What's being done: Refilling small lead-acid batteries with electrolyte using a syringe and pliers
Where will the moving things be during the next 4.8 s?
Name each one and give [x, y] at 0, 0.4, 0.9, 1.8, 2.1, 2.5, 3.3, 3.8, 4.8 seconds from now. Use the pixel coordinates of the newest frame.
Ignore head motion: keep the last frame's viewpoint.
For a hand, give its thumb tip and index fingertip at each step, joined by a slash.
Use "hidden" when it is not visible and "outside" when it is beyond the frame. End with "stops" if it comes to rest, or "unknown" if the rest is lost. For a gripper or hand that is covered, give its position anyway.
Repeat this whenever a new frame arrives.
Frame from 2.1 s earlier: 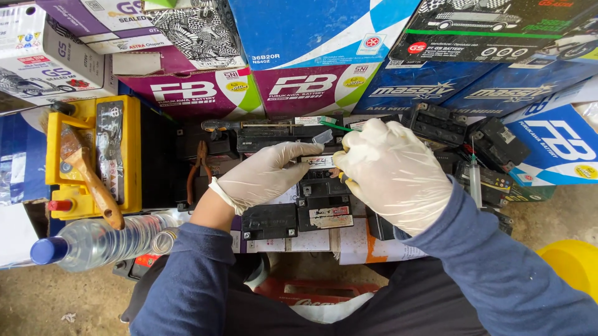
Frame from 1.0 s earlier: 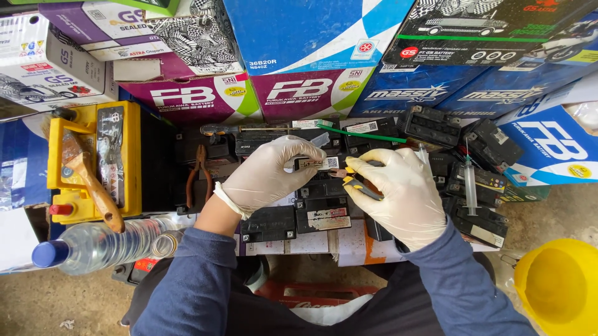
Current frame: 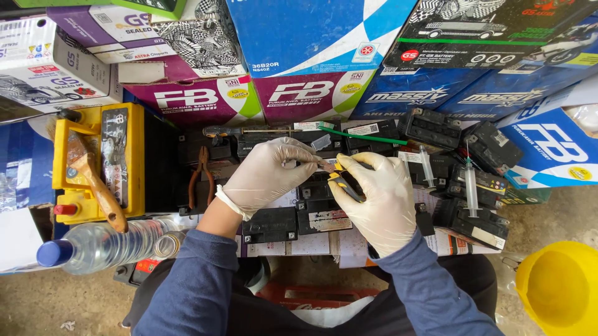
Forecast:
yellow and black cutting pliers: [342, 175] [332, 172] [348, 171] [355, 172] [357, 173] [354, 173] [353, 172] [359, 172] [360, 175]
tiny black rubber cell cap: [320, 163] [310, 161] hidden hidden hidden hidden hidden [281, 191] hidden
left hand: [315, 166]/[316, 164] [309, 165]/[312, 162] [269, 160]/[269, 157] [268, 177]/[259, 173] [266, 179]/[268, 179] [283, 190]/[272, 198] [289, 189]/[274, 198] [282, 161]/[285, 162] [325, 161]/[333, 154]
right hand: [335, 183]/[339, 160] [325, 177]/[327, 157] [340, 181]/[347, 159] [345, 182]/[352, 159] [350, 183]/[356, 159] [347, 183]/[353, 158] [345, 183]/[350, 157] [352, 181]/[357, 157] [360, 182]/[355, 168]

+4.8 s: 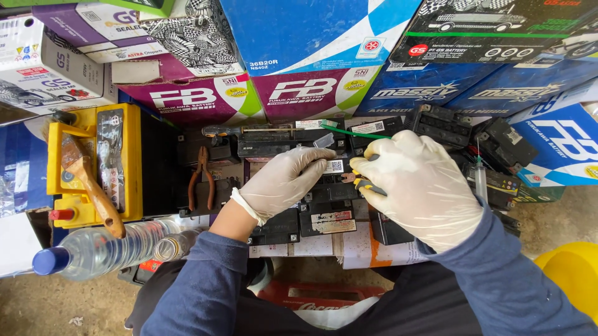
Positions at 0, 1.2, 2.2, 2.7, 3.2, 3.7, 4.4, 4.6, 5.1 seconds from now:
yellow and black cutting pliers: [363, 178] [369, 184] [363, 186] [360, 184] [357, 174] [351, 178] [352, 187] [352, 186] [365, 179]
tiny black rubber cell cap: hidden hidden hidden [339, 173] [332, 166] [301, 157] hidden hidden hidden
left hand: [326, 164]/[335, 156] [330, 170]/[340, 165] [330, 174]/[338, 171] [330, 175]/[334, 172] [327, 169]/[331, 163] [298, 162]/[296, 157] [273, 186]/[268, 178] [270, 190]/[266, 179] [283, 193]/[280, 182]
right hand: [363, 186]/[358, 171] [364, 189]/[364, 166] [359, 189]/[358, 167] [351, 192]/[359, 169] [344, 186]/[356, 159] [340, 190]/[349, 160] [340, 198]/[350, 172] [341, 198]/[350, 172] [355, 191]/[366, 162]

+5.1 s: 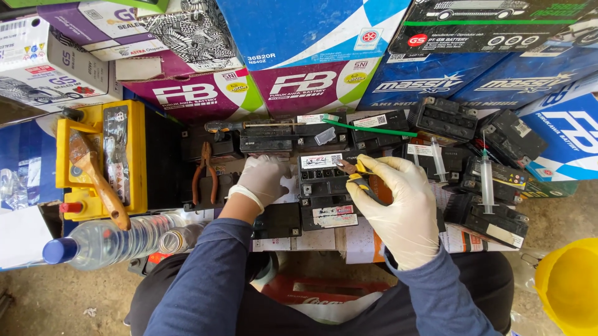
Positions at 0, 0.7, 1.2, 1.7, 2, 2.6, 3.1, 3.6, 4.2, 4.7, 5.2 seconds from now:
yellow and black cutting pliers: [363, 175] [379, 177] [373, 177] [366, 175] [370, 177] [373, 183] [362, 178] [358, 183] [365, 187] [381, 182] [387, 174]
tiny black rubber cell cap: hidden hidden hidden hidden hidden hidden [341, 166] hidden hidden [279, 180] hidden
left hand: [285, 190]/[282, 179] [279, 165]/[287, 162] [328, 161]/[334, 150] [329, 161]/[339, 151] [329, 161]/[342, 150] [330, 161]/[346, 156] [342, 168]/[343, 165] [273, 161]/[271, 157] [274, 180]/[269, 173] [273, 180]/[275, 168] [314, 147]/[328, 135]
right hand: [352, 187]/[362, 159] [368, 188]/[378, 161] [371, 181]/[367, 164] [367, 180]/[366, 168] [365, 187]/[365, 163] [365, 192]/[370, 168] [355, 184]/[357, 162] [349, 188]/[354, 164] [356, 194]/[363, 168] [373, 189]/[378, 166] [389, 184]/[380, 162]

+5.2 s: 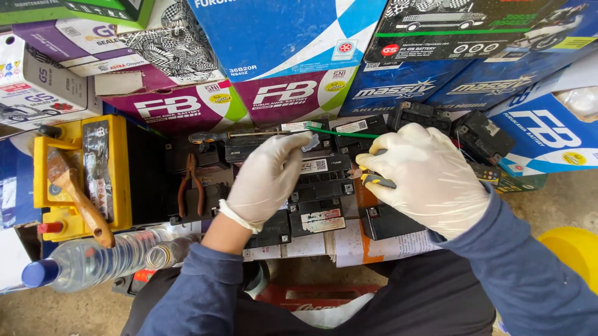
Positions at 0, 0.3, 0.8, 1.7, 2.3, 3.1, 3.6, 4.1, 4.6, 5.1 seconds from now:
yellow and black cutting pliers: [368, 175] [359, 172] [352, 171] [368, 178] [367, 184] [367, 186] [369, 185] [372, 189] [369, 186] [352, 187]
left hand: [297, 152]/[310, 140] [317, 162]/[330, 151] [317, 165]/[331, 152] [317, 164]/[331, 154] [321, 176]/[344, 163] [327, 180]/[344, 169] [337, 178]/[351, 166] [337, 178]/[349, 165] [341, 177]/[353, 167] [328, 174]/[328, 171]
right hand: [371, 184]/[361, 163] [369, 174]/[366, 168] [360, 166]/[364, 168] [366, 182]/[365, 161] [364, 187]/[365, 165] [361, 189]/[369, 171] [358, 188]/[368, 167] [362, 193]/[373, 173] [360, 190]/[371, 171] [343, 185]/[349, 164]

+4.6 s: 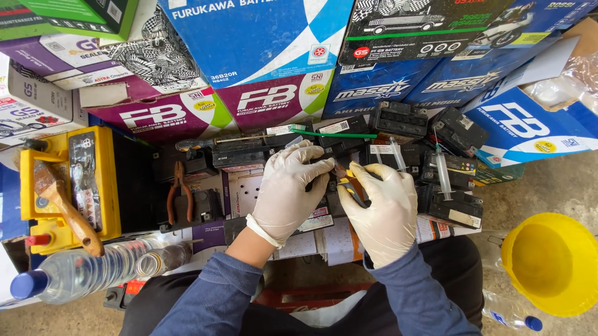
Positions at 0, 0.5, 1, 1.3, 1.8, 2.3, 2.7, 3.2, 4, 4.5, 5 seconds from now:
yellow and black cutting pliers: [351, 181] [334, 180] [306, 180] [305, 182] [368, 161] [400, 118] stops
large clear syringe with green needle hub: [443, 173] [443, 173] [443, 173] [443, 173] [443, 173] [443, 173] [443, 173] [443, 173] [452, 189] [364, 230] [310, 148]
tiny black rubber cell cap: hidden [321, 167] [285, 178] [268, 184] [245, 191] hidden hidden hidden hidden hidden hidden
left hand: [325, 174]/[335, 164] [311, 170]/[311, 168] [233, 183]/[235, 176] [242, 200]/[248, 192] [244, 201]/[248, 186] [243, 181]/[245, 168] [257, 173]/[262, 160] [249, 168]/[258, 147] [237, 171]/[248, 137] [319, 233]/[319, 195] [305, 177]/[308, 151]
right hand: [344, 186]/[353, 167] [326, 180]/[329, 159] [299, 186]/[301, 164] [298, 191]/[299, 167] [357, 168]/[372, 148] [392, 125]/[407, 111] [391, 127]/[400, 113] [455, 160]/[471, 143] [449, 200]/[465, 179] [363, 246]/[361, 211] [317, 145]/[296, 114]

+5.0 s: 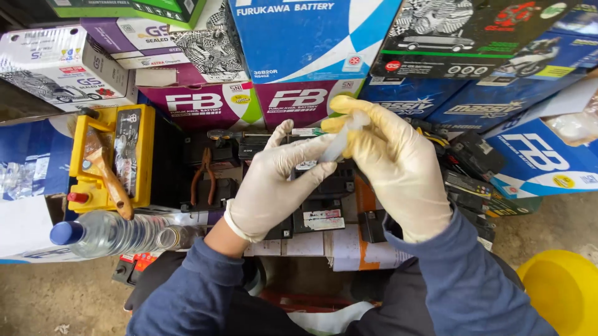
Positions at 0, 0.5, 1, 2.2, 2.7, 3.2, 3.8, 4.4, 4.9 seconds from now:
large clear syringe with green needle hub: [340, 142] [315, 133] [307, 133] [301, 141] [304, 142] [303, 141] [300, 133] [304, 139] [299, 140]
left hand: [332, 169]/[338, 144] [304, 150]/[319, 156] [297, 147]/[312, 154] [298, 131]/[316, 121] [294, 143]/[304, 123] [282, 121]/[296, 136] [291, 121]/[295, 151] [294, 141]/[305, 120] [295, 127]/[313, 112]
right hand: [354, 131]/[335, 106] [318, 116]/[301, 105] [309, 115]/[295, 110] [297, 121]/[283, 106] [297, 118]/[283, 115] [296, 118]/[287, 117] [296, 107]/[291, 110] [293, 113]/[283, 114] [293, 114]/[280, 112]

